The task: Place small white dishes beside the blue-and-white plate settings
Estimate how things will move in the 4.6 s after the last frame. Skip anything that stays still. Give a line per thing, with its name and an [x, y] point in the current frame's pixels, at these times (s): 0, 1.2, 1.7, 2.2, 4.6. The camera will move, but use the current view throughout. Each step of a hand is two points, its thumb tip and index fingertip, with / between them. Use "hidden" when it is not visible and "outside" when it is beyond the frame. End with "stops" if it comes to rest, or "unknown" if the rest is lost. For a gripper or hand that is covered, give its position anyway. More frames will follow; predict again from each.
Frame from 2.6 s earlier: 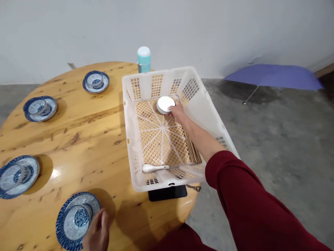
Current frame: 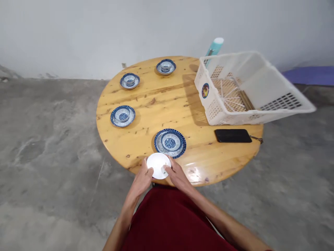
small white dish with green motif: [159, 165] [157, 101] [158, 97] [158, 96] hidden
right hand: [165, 166]/[160, 156] [158, 105]/[160, 104] unknown

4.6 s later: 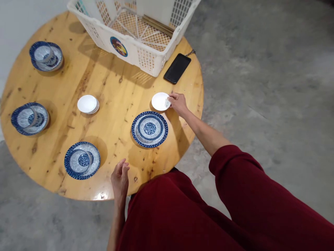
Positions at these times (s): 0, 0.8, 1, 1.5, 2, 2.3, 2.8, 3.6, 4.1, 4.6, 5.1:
small white dish with green motif: hidden [161, 100] [161, 99] [163, 101] [165, 101] [164, 101] [166, 106] stops
small white dish with green motif: [87, 104] [87, 104] [87, 104] [87, 104] [87, 104] [87, 104] [87, 104] [87, 104] [93, 108] [96, 98] [119, 155]
left hand: [126, 164]/[126, 160] [129, 163]/[129, 160] [130, 163]/[130, 160] [133, 162]/[133, 159] [135, 163]/[135, 160] [134, 164]/[134, 161] [132, 170]/[132, 167] [74, 155]/[81, 151] [86, 115]/[88, 111] [83, 113]/[80, 102] [115, 170]/[113, 157]

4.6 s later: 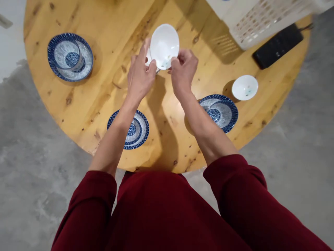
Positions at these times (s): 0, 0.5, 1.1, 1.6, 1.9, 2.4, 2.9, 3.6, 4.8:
small white dish with green motif: [164, 47] [169, 131] [165, 131] [165, 132] [165, 132] [165, 132] [162, 134] stops
left hand: [151, 63]/[152, 43] [168, 146]/[159, 131] [163, 144]/[156, 131] [165, 144]/[156, 131] [165, 146]/[157, 132] [164, 146]/[157, 132] [158, 150]/[154, 139] [141, 175]/[139, 170] [57, 185]/[67, 174]
right hand: [169, 57]/[167, 59] [179, 132]/[178, 131] [173, 134]/[172, 132] [175, 134]/[173, 131] [174, 135]/[172, 131] [174, 136]/[172, 131] [181, 140]/[180, 137] [185, 151]/[181, 149] [96, 178]/[100, 171]

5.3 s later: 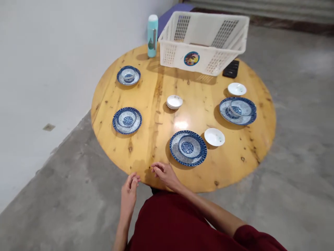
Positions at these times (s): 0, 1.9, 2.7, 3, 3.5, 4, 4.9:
small white dish with faint floral rim: [175, 102] [177, 111] [153, 139] stops
left hand: [137, 176]/[138, 173] [146, 136]/[150, 135] [138, 137]/[142, 135] [138, 136]/[142, 136] [137, 133]/[142, 134] [137, 132]/[141, 132] [127, 130]/[131, 136]
right hand: [155, 168]/[151, 168] [179, 113]/[180, 112] [155, 139]/[158, 139] stops

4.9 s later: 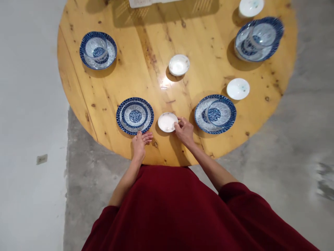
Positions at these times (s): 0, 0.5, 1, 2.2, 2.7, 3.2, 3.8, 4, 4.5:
small white dish with faint floral rim: [178, 65] [178, 65] [178, 65] [178, 65] [178, 65] [174, 69] [148, 134] [142, 146] [142, 176]
left hand: [139, 130]/[147, 133] [140, 129]/[146, 133] [161, 128]/[162, 134] [160, 128]/[161, 134] [155, 129]/[157, 136] [154, 138]/[156, 144] [142, 139]/[146, 132] [137, 149]/[141, 140] [137, 177]/[140, 170]
right hand: [175, 123]/[174, 120] [174, 121]/[173, 118] [174, 121]/[173, 119] [174, 124]/[172, 121] [179, 104]/[181, 102] [179, 77]/[179, 77] [156, 137]/[160, 135] [151, 148]/[155, 145] [150, 174]/[151, 168]

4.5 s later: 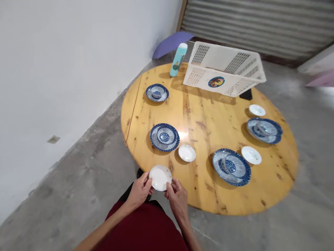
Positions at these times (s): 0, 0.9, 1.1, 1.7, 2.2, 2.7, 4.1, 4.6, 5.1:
small white dish with faint floral rim: [160, 178] [117, 141] [122, 135] [137, 116] [143, 109] [142, 106] [150, 107] [154, 108] [157, 109]
left hand: [153, 178]/[155, 177] [110, 140]/[116, 140] [116, 134]/[121, 134] [131, 114]/[133, 116] [143, 98]/[143, 105] [150, 92]/[148, 95] [151, 92]/[150, 94] [152, 101]/[149, 104] unknown
right hand: [167, 181]/[166, 180] [119, 146]/[121, 147] [124, 140]/[126, 141] [139, 120]/[140, 122] [143, 112]/[144, 115] [141, 107]/[142, 113] [148, 110]/[149, 113] unknown

